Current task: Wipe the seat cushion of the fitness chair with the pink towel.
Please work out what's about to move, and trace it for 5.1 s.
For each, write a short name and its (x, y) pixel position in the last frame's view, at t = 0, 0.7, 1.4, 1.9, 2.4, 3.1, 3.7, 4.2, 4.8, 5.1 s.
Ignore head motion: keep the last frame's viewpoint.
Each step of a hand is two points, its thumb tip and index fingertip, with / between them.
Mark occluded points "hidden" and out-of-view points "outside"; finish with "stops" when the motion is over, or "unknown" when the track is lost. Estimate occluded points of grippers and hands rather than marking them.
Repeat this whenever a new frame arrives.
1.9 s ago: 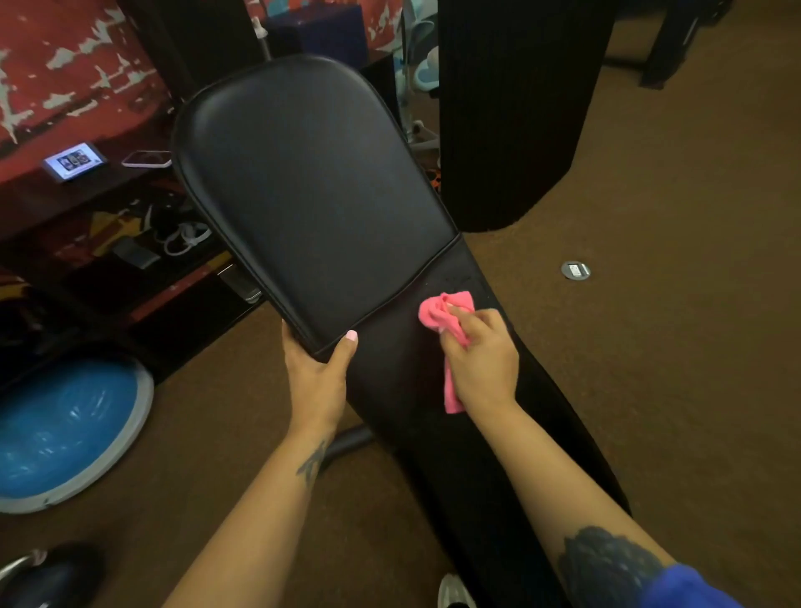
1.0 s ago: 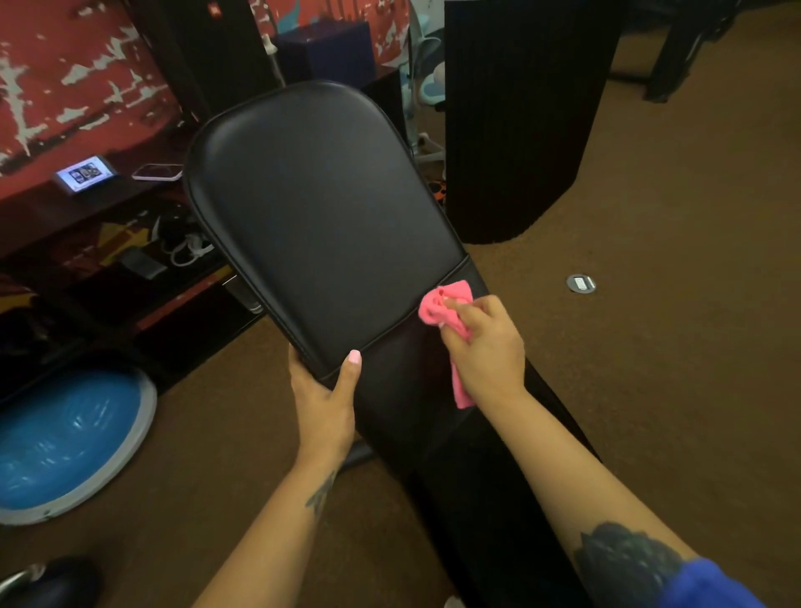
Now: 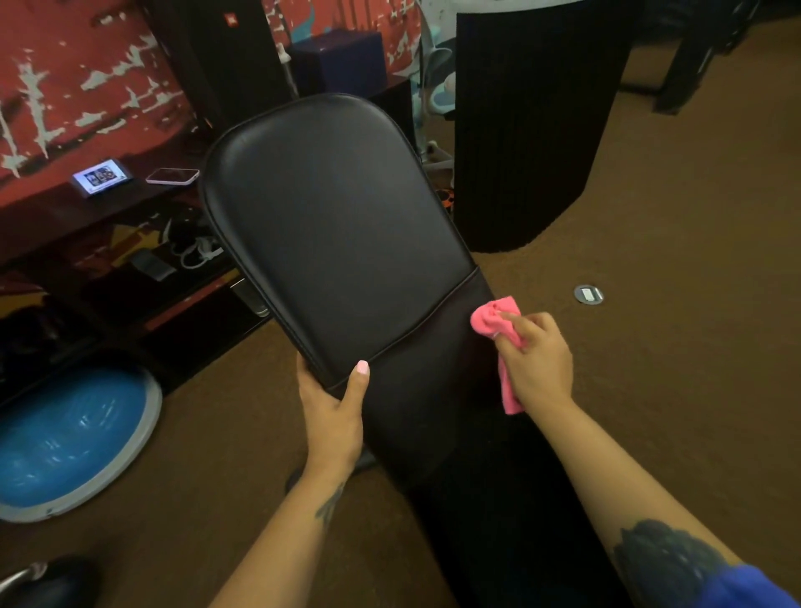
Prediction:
pink towel: (501, 330) (477, 311) (489, 308) (491, 346) (500, 377) (517, 346) (508, 347) (512, 389) (493, 406) (497, 425)
left hand: (366, 362)/(313, 337) (372, 358)/(312, 340) (368, 365)/(311, 343) (361, 364)/(307, 344) (361, 361)/(300, 343) (359, 360)/(304, 341) (353, 365)/(315, 346) (353, 361)/(302, 347) (338, 411)/(358, 399) (354, 428)/(372, 417)
right hand: (501, 330)/(502, 313) (473, 308)/(473, 291) (494, 301)/(494, 291) (488, 344)/(489, 329) (500, 377)/(502, 359) (519, 337)/(517, 332) (509, 348)/(502, 328) (512, 400)/(501, 374) (493, 417)/(483, 389) (500, 434)/(490, 408)

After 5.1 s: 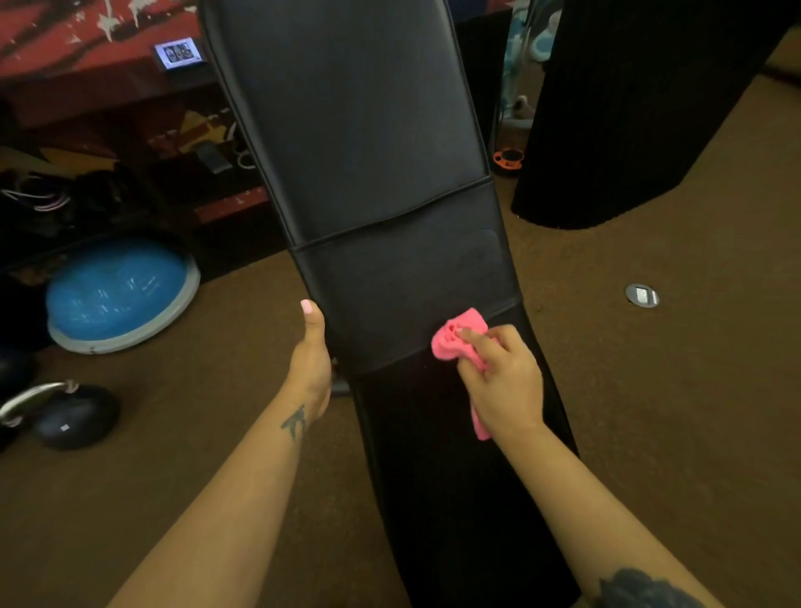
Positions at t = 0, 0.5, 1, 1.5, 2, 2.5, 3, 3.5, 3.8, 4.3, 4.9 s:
pink towel: (463, 347) (424, 353) (389, 389) (399, 423) (410, 419) (413, 414) (421, 398) (434, 407) (471, 375) (489, 359) (514, 370)
left hand: (310, 297)/(344, 308) (314, 298)/(333, 305) (313, 300)/(331, 308) (309, 299)/(328, 298) (310, 300)/(327, 295) (310, 297)/(323, 293) (312, 302)/(329, 299) (310, 304)/(330, 297) (309, 305)/(328, 301) (310, 305)/(339, 307) (309, 306)/(337, 316)
right hand: (464, 357)/(461, 328) (424, 362)/(420, 330) (391, 401)/(384, 372) (408, 444)/(397, 410) (408, 434)/(407, 403) (411, 425)/(413, 394) (417, 406)/(417, 374) (435, 421)/(432, 388) (470, 379)/(473, 349) (486, 364)/(489, 334) (512, 372)/(516, 345)

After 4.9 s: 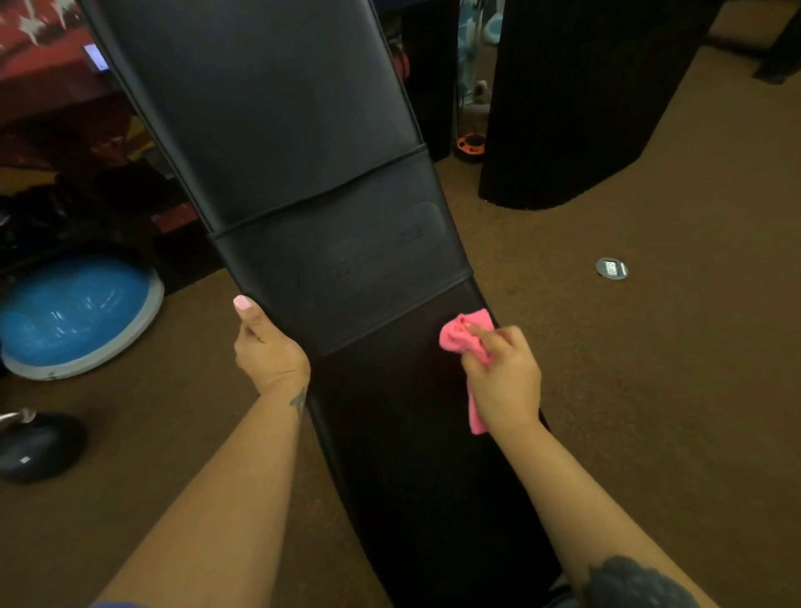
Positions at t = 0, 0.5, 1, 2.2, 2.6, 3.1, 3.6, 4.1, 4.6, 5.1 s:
pink towel: (469, 347) (482, 319) (470, 316) (476, 350) (463, 363) (417, 381) (370, 407) (342, 420) (345, 421) (321, 365)
left hand: (238, 298)/(278, 308) (237, 297)/(280, 311) (237, 299)/(286, 321) (241, 298)/(285, 313) (237, 299)/(279, 303) (237, 300)/(285, 310) (239, 300)/(278, 300) (239, 293)/(257, 288) (240, 286)/(274, 292) (301, 371)/(324, 369)
right hand: (467, 349)/(469, 321) (479, 317)/(486, 297) (466, 318)/(469, 293) (475, 355)/(478, 323) (462, 368)/(463, 337) (416, 394)/(411, 357) (374, 424)/(367, 387) (346, 435)/(339, 398) (347, 432)/(340, 398) (316, 368)/(315, 333)

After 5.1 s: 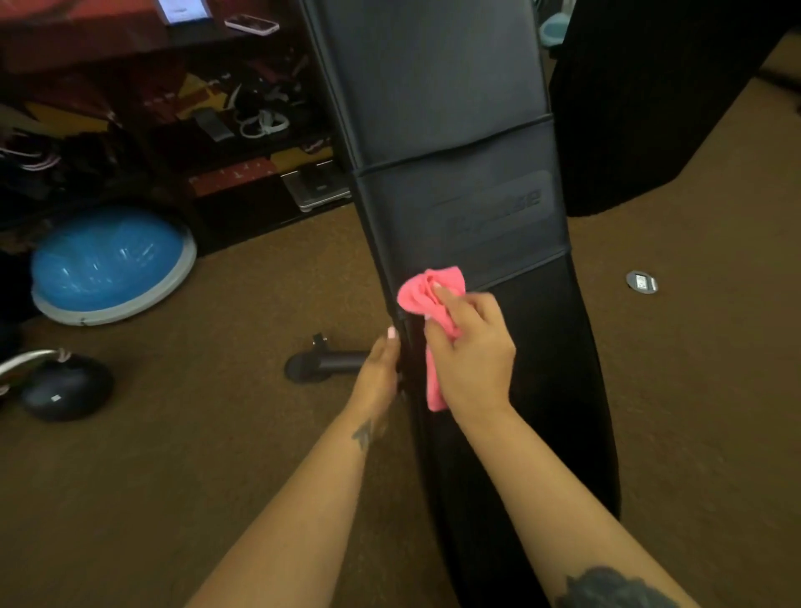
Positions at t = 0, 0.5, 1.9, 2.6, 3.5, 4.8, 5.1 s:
pink towel: (436, 313) (416, 334) (464, 402) (472, 438) (505, 417) (547, 389) (562, 410)
left hand: (397, 324)/(408, 327) (410, 338)/(412, 339) (403, 319)/(390, 321) (396, 321)/(393, 320) (390, 327)/(391, 317) (386, 330)/(392, 324) (387, 330)/(392, 324)
right hand: (431, 316)/(433, 282) (414, 349)/(409, 315) (461, 416)/(461, 383) (473, 456)/(468, 422) (501, 429)/(502, 397) (545, 395)/(550, 367) (560, 413)/(565, 388)

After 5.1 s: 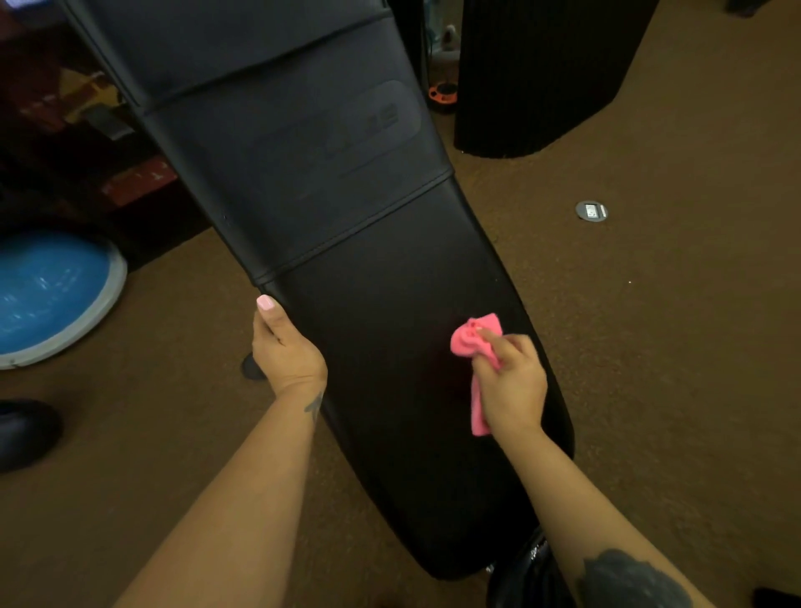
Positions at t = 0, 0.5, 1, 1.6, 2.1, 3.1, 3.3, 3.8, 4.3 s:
pink towel: (479, 350) (489, 314) (494, 294) (508, 332) (525, 335) (515, 351) (534, 371) (536, 364) (518, 360)
left hand: (257, 301)/(278, 294) (260, 299)/(286, 293) (255, 301)/(276, 294) (254, 302)/(278, 295) (256, 301)/(290, 299) (255, 301)/(293, 304) stops
right hand: (477, 354)/(480, 326) (487, 317)/(490, 293) (493, 294)/(497, 276) (512, 331)/(515, 311) (532, 328)/(532, 315) (517, 352)/(517, 334) (541, 366)/(539, 356) (542, 357)/(541, 346) (517, 361)/(519, 340)

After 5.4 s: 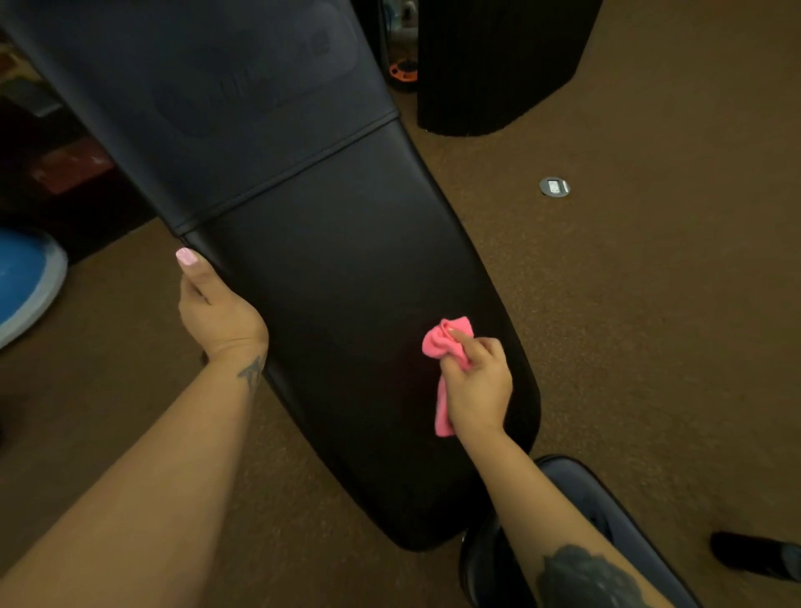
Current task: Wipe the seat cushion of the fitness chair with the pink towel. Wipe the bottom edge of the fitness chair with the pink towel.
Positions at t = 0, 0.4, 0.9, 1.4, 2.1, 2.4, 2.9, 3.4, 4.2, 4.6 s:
pink towel: (448, 351) (429, 363) (406, 357) (344, 370) (363, 370) (343, 409) (326, 385) (312, 378) (348, 420) (365, 425)
left hand: (182, 257)/(228, 264) (183, 254)/(229, 261) (187, 255)/(228, 259) (183, 248)/(225, 246) (191, 235)/(229, 233) (195, 238)/(208, 233) (194, 233)/(213, 229) (192, 243)/(205, 216) (254, 357)/(261, 302) (257, 339)/(260, 308)
right hand: (445, 353)/(450, 326) (429, 365)/(434, 339) (404, 359)/(410, 333) (347, 379)/(337, 349) (357, 366)/(350, 355) (342, 414)/(327, 399) (321, 391)/(305, 377) (298, 380)/(294, 361) (343, 421)/(328, 403) (357, 428)/(345, 409)

